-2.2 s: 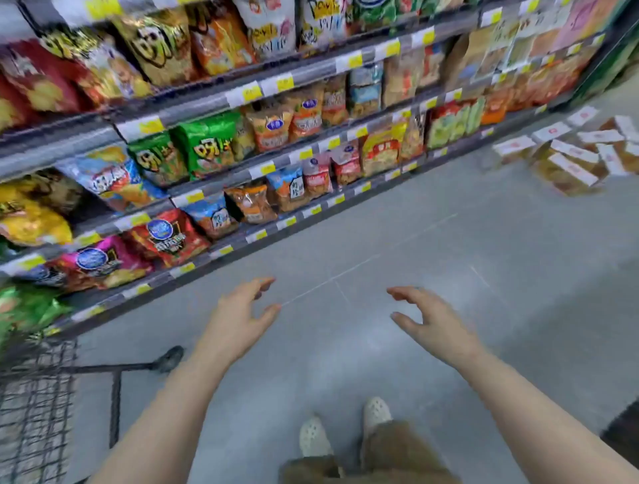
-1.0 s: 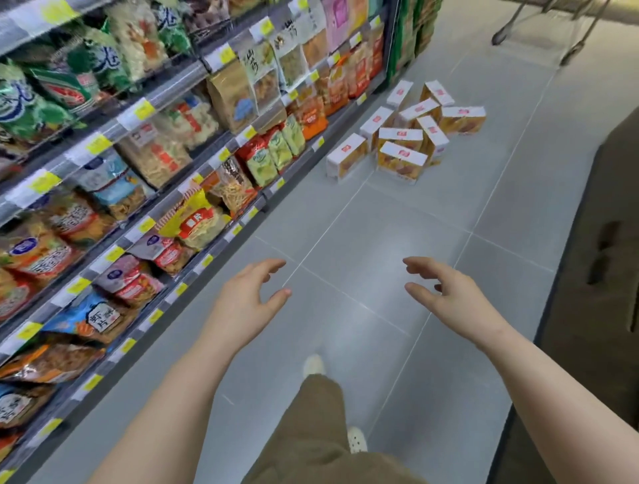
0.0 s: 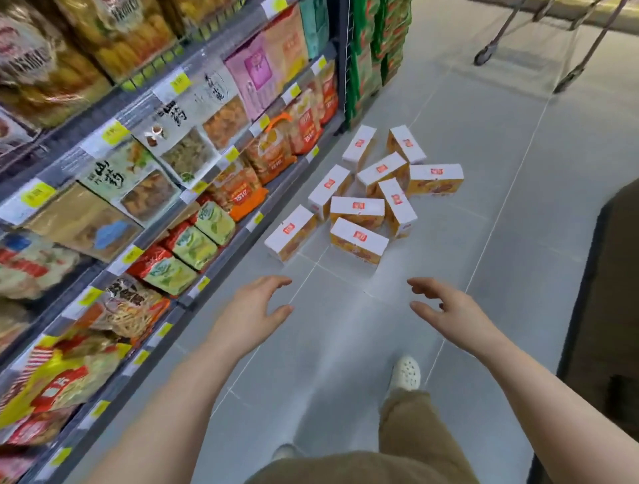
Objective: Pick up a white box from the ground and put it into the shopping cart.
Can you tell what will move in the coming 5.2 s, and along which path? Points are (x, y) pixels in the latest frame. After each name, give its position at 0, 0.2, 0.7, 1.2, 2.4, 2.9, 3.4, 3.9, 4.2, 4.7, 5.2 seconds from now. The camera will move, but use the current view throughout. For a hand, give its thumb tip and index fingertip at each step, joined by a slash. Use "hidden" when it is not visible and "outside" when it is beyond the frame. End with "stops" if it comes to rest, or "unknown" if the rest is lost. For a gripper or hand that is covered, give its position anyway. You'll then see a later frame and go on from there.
white box with red logo: (358, 240) (358, 240) (358, 240) (358, 240) (368, 219) (362, 152) (357, 177) outside outside hidden hidden
left hand: (292, 299)/(293, 271) (348, 241)/(344, 221) (340, 188)/(336, 181) (345, 208)/(347, 199) (348, 233)/(350, 205) (333, 185)/(326, 139) (338, 251)/(298, 189) outside unknown
right hand: (409, 300)/(402, 276) (444, 238)/(433, 224) (411, 179)/(405, 173) (395, 209)/(391, 205) (387, 230)/(381, 203) (403, 166)/(378, 128) (409, 172)/(357, 128) (265, 383)/(128, 423) outside unknown

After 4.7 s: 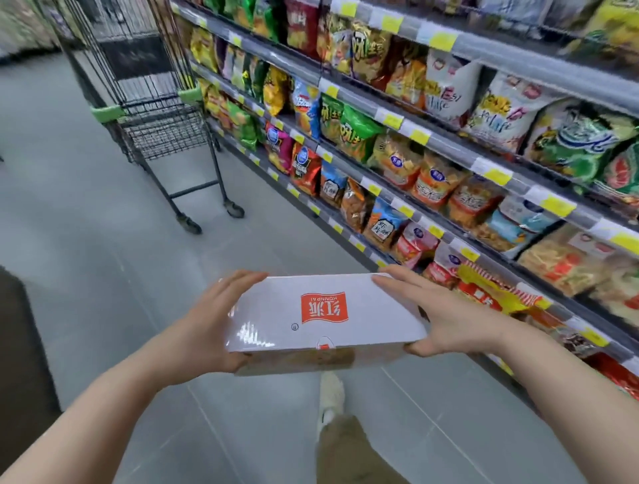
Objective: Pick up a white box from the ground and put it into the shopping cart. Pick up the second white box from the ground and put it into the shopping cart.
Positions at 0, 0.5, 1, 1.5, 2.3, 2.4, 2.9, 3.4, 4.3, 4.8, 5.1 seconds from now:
white box with red logo: (326, 317) (271, 220) (182, 155) (156, 106) (164, 110) (167, 117) (198, 122) (202, 123) (194, 119) (194, 119) hidden
left hand: (253, 364)/(276, 279) (213, 199)/(212, 148) (99, 113)/(90, 66) (75, 55)/(72, 14) (101, 51)/(116, 35) (109, 60)/(126, 47) (143, 64)/(162, 56) (159, 93)/(175, 84) (157, 59)/(168, 58) (199, 83)/(213, 81) (236, 85)/(253, 83)
right hand: (400, 341)/(369, 268) (313, 191)/(279, 153) (191, 118)/(163, 77) (155, 60)/(132, 27) (140, 61)/(145, 44) (141, 70)/(147, 52) (162, 89)/(168, 78) (168, 91)/(178, 83) (172, 69)/(179, 69) (215, 114)/(230, 112) (237, 130)/(251, 128)

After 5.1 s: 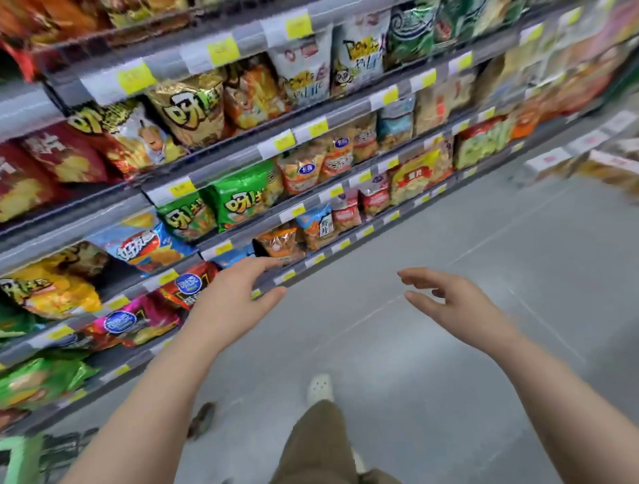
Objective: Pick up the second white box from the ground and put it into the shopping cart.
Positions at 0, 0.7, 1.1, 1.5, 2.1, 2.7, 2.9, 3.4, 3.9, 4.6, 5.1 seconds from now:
white box with red logo: (545, 165) (545, 165) (545, 165) (545, 165) (545, 165) (545, 165) (545, 165) (546, 166) (543, 172) (638, 92) outside
left hand: (286, 280)/(287, 251) (466, 113)/(468, 105) (580, 73)/(578, 67) outside outside outside (617, 83)/(608, 79) (554, 162)/(539, 147) (544, 168)/(536, 153) outside/(628, 61) outside
right hand: (401, 292)/(390, 272) (539, 153)/(533, 142) outside outside outside outside outside (578, 153)/(562, 141) (570, 158)/(552, 146) outside outside

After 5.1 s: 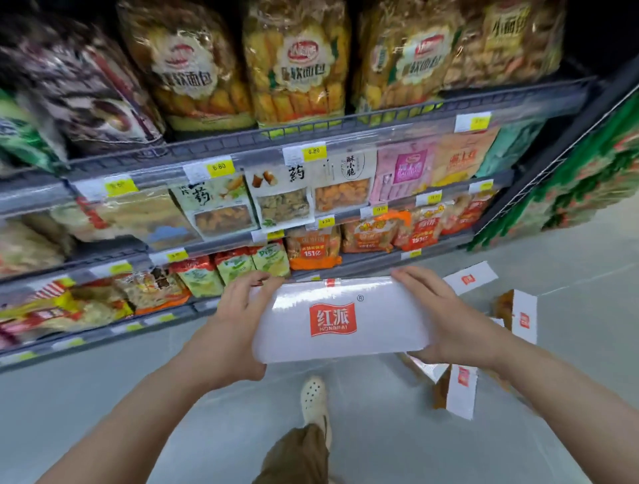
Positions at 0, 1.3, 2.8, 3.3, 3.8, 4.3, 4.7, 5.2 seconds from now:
white box with red logo: (336, 319) hidden hidden hidden hidden hidden outside outside

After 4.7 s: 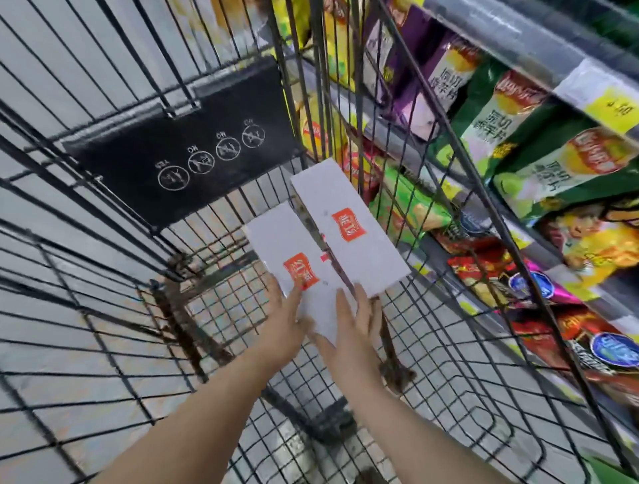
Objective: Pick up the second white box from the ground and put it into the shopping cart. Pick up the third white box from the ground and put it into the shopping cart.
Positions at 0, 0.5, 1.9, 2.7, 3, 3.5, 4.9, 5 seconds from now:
left hand: (310, 311)/(296, 263) (324, 331)/(298, 255) outside unknown
right hand: (314, 323)/(338, 278) (405, 314)/(378, 261) unknown

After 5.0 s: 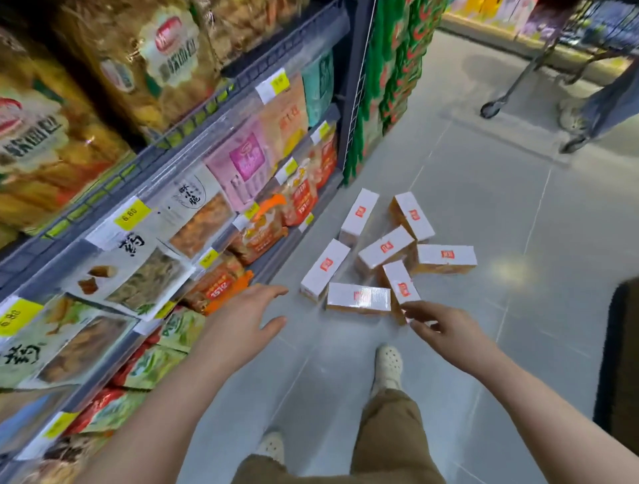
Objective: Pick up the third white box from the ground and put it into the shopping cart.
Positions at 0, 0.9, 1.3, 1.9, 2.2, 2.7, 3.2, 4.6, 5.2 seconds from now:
white box with red logo: (358, 298) (358, 298) (360, 301) (365, 295) (378, 273) (414, 260) (474, 409) hidden hidden
left hand: (287, 309)/(290, 278) (345, 294)/(343, 270) (344, 307)/(347, 277) (344, 308)/(345, 275) (352, 288)/(351, 245) (385, 307)/(367, 235) outside/(417, 463) unknown
right hand: (409, 320)/(395, 305) (391, 293)/(385, 277) (383, 322)/(371, 291) (399, 314)/(379, 280) (409, 284)/(388, 244) (472, 263)/(433, 213) (579, 387)/(517, 366) unknown

